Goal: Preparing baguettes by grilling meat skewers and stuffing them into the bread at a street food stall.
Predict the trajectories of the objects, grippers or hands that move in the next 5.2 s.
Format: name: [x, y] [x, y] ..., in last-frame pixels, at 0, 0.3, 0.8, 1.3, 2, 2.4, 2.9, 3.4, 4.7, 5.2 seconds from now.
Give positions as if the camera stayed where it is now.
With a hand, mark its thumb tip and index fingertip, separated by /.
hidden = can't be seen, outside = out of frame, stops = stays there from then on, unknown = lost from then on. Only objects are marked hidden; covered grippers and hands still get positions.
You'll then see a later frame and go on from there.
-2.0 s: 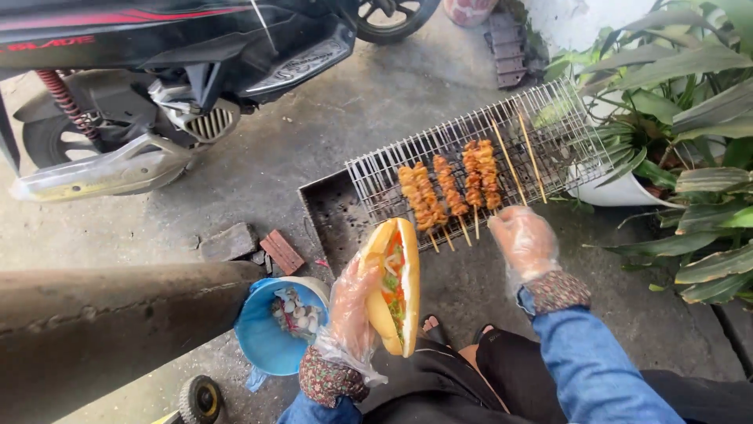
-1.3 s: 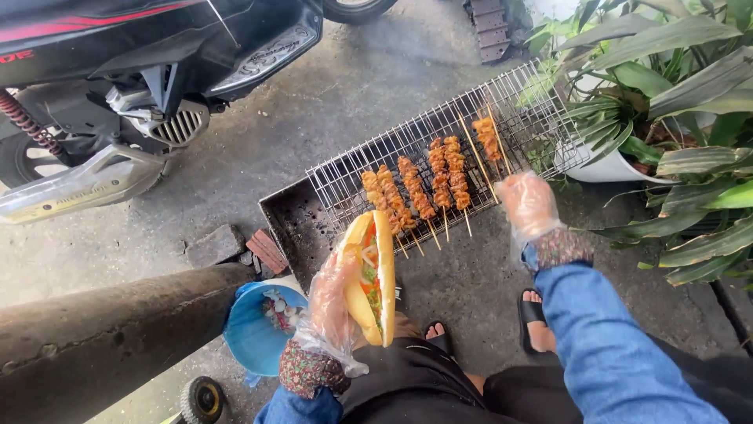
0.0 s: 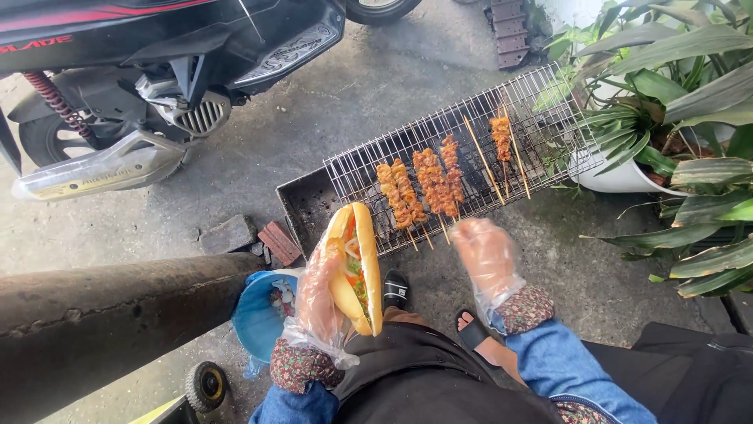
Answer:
split baguette with vegetable filling: [354, 267] [349, 273] [342, 280] [341, 286] [373, 240] [349, 248] [313, 272] [262, 196] [374, 233] [342, 253]
grilled meat skewer: [452, 168] [452, 168] [452, 168] [451, 172] [452, 178] [415, 214] [305, 305] hidden [510, 162] [510, 162]
half-filled meat skewer: [501, 138] [501, 138] [501, 138] [501, 138] [501, 138] [501, 138] [501, 138] [501, 138] [387, 218] [358, 260]
left hand: [349, 243]/[351, 223] [340, 241]/[341, 227] [330, 250]/[330, 234] [329, 257]/[328, 238] [361, 223]/[363, 211] [336, 239]/[332, 219] [282, 281]/[295, 241] [284, 223]/[277, 200] [373, 234]/[339, 205] [332, 258]/[310, 230]
right hand: [451, 235]/[455, 233] [444, 239]/[450, 240] [435, 237]/[444, 246] [459, 224]/[460, 226] [466, 226]/[466, 225] [450, 260]/[449, 263] [378, 324]/[386, 342] [478, 257]/[474, 258] [439, 274]/[444, 270] [405, 298]/[406, 285]

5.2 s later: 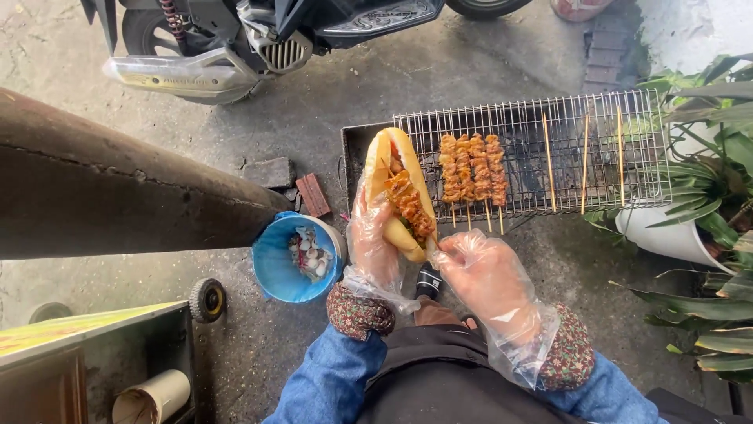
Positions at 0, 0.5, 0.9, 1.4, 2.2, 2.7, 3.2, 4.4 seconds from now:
split baguette with vegetable filling: [399, 193] [395, 196] [385, 199] [374, 204] [392, 196] [381, 193] [374, 202] [369, 226]
half-filled meat skewer: [411, 206] [422, 194] [410, 200] [399, 214] [415, 214] [418, 218] [555, 161] [583, 144]
left hand: [392, 192]/[375, 165] [387, 196]/[370, 162] [380, 199]/[356, 169] [385, 211]/[339, 184] [394, 196]/[363, 169] [386, 193]/[344, 176] [361, 192]/[348, 176] [360, 217]/[352, 201]
right hand: [439, 260]/[443, 249] [441, 254]/[436, 249] [435, 255]/[429, 250] [441, 255]/[433, 258] [462, 252]/[452, 253] [464, 259]/[453, 251] [549, 210]/[549, 217] [446, 222]/[443, 226]

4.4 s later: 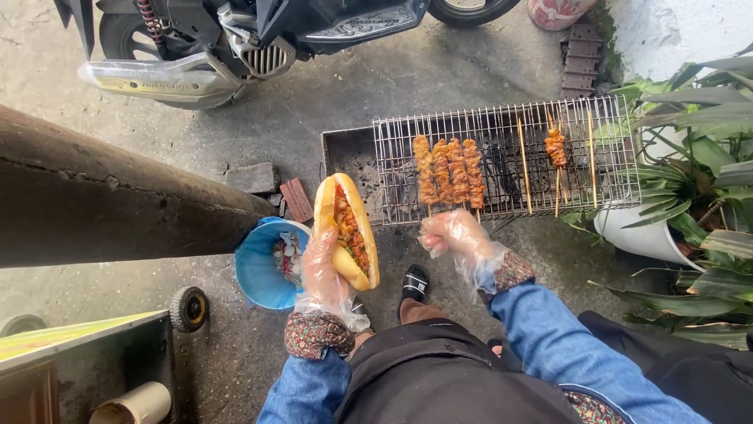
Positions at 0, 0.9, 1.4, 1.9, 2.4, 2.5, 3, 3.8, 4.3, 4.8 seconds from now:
split baguette with vegetable filling: [347, 231] [341, 232] [349, 232] [349, 240] [347, 242] [347, 243] [356, 246] [345, 259] [303, 287] [302, 290]
left hand: [337, 222]/[331, 206] [329, 227]/[325, 211] [335, 225]/[333, 210] [336, 222]/[336, 201] [333, 233]/[335, 215] [334, 233]/[336, 216] [345, 235]/[345, 217] [333, 253]/[332, 234] [288, 282]/[292, 256] [282, 284]/[286, 270]
right hand: [425, 225]/[423, 229] [433, 223]/[437, 222] [457, 227]/[466, 242] [451, 226]/[450, 227] [472, 229]/[478, 239] [474, 228]/[475, 232] [479, 222]/[480, 227] [459, 220]/[460, 220] [463, 217]/[465, 217] [460, 218]/[460, 225]

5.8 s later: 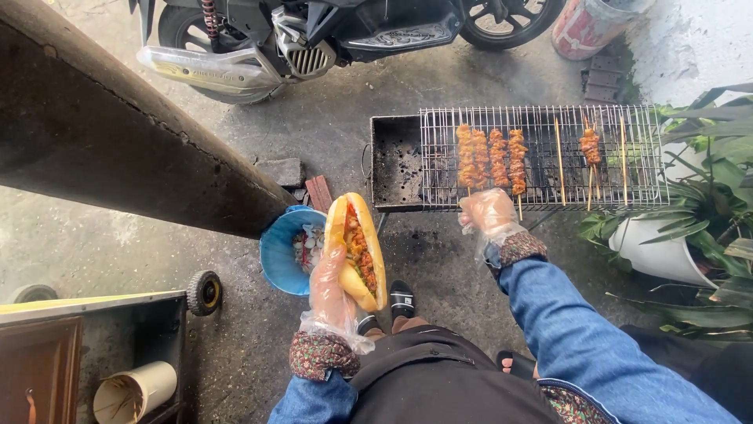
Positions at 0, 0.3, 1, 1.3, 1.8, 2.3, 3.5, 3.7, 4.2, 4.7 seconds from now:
split baguette with vegetable filling: [356, 251] [360, 247] [361, 247] [357, 247] [366, 246] [374, 243] [391, 227] [391, 226] [385, 224] [365, 218]
grilled meat skewer: [516, 161] [516, 161] [516, 161] [516, 161] [519, 160] [510, 163] [512, 164] [512, 164] [519, 157] [483, 154]
left hand: [345, 241]/[344, 229] [352, 236]/[349, 222] [354, 237]/[351, 223] [349, 233]/[345, 233] [362, 232]/[356, 228] [363, 230]/[364, 222] [379, 220]/[375, 204] [382, 218]/[377, 199] [377, 215]/[371, 198] [352, 211]/[347, 196]
right hand: [462, 202]/[462, 207] [461, 207]/[462, 215] [479, 213]/[478, 227] [512, 203]/[517, 208] [513, 211]/[519, 213] [514, 217]/[514, 220] [511, 213]/[508, 211] [508, 215]/[507, 211] [514, 210]/[513, 208] [486, 228]/[487, 221]

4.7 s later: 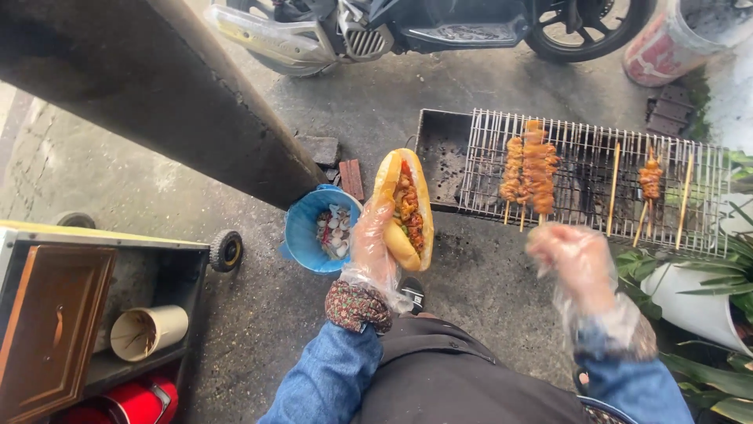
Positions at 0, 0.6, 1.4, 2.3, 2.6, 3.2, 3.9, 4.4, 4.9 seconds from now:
split baguette with vegetable filling: [404, 210] [369, 194] [403, 182] [430, 149] [421, 156] [425, 182] [110, 361] outside outside
grilled meat skewer: [538, 167] [396, 200] [430, 200] [443, 183] [447, 195] [583, 173] hidden hidden hidden
left hand: [393, 201]/[388, 184] [365, 195]/[344, 174] [417, 180]/[383, 162] [442, 149]/[420, 135] [436, 155]/[418, 144] [406, 177]/[425, 164] [78, 357]/[76, 337] outside outside
right hand: [526, 244]/[528, 237] [433, 249]/[436, 249] [475, 258]/[472, 263] [476, 245]/[476, 246] [486, 254]/[481, 255] [573, 220]/[578, 236] [109, 357]/[101, 310] outside outside

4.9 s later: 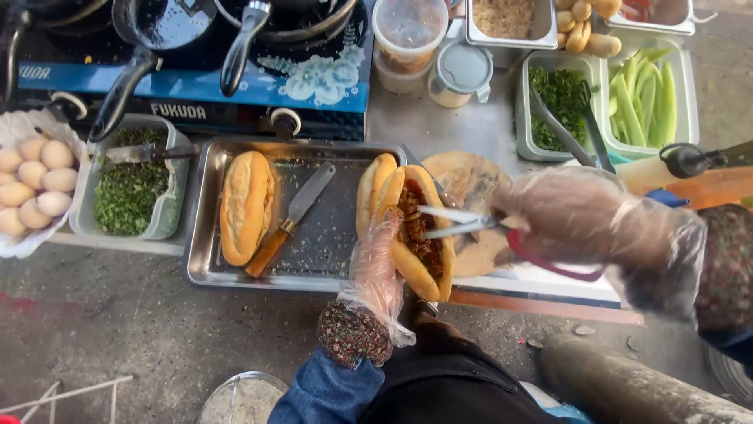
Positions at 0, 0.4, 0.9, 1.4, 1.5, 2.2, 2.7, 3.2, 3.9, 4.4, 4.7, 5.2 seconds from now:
split baguette with vegetable filling: [416, 233] [403, 188] [401, 196] [389, 193] [400, 200] [396, 191] [425, 187] [456, 199] [427, 193] [457, 197] [476, 196] [406, 215]
red-handled scissors: [494, 224] [443, 162] [430, 149] [396, 154] [384, 176] [401, 215] [491, 190] [479, 212] stops
black-capped mayonnaise squeeze bottle: [653, 172] [653, 172] [653, 172] [653, 172] [653, 172] [653, 172] [653, 172] [651, 180] [614, 162] [639, 207] [653, 226] [643, 169]
left hand: [392, 208]/[396, 174] [370, 170]/[383, 175] [360, 165]/[391, 166] [361, 158]/[379, 159] [387, 177]/[383, 169] [390, 213]/[377, 150] [400, 195]/[388, 154] [435, 170]/[443, 164] [409, 149]/[401, 159] [434, 168]/[447, 163] [456, 142]/[487, 159] [375, 186]/[375, 164]
right hand: [494, 247]/[500, 221] [450, 205]/[489, 187] [494, 178]/[507, 181] [490, 194]/[497, 188] [474, 211]/[492, 213] [492, 238]/[503, 248] [503, 226]/[512, 222] [672, 156]/[705, 155] [551, 163]/[568, 184] [581, 197]/[572, 200] [598, 217]/[595, 224] [607, 186]/[683, 168]

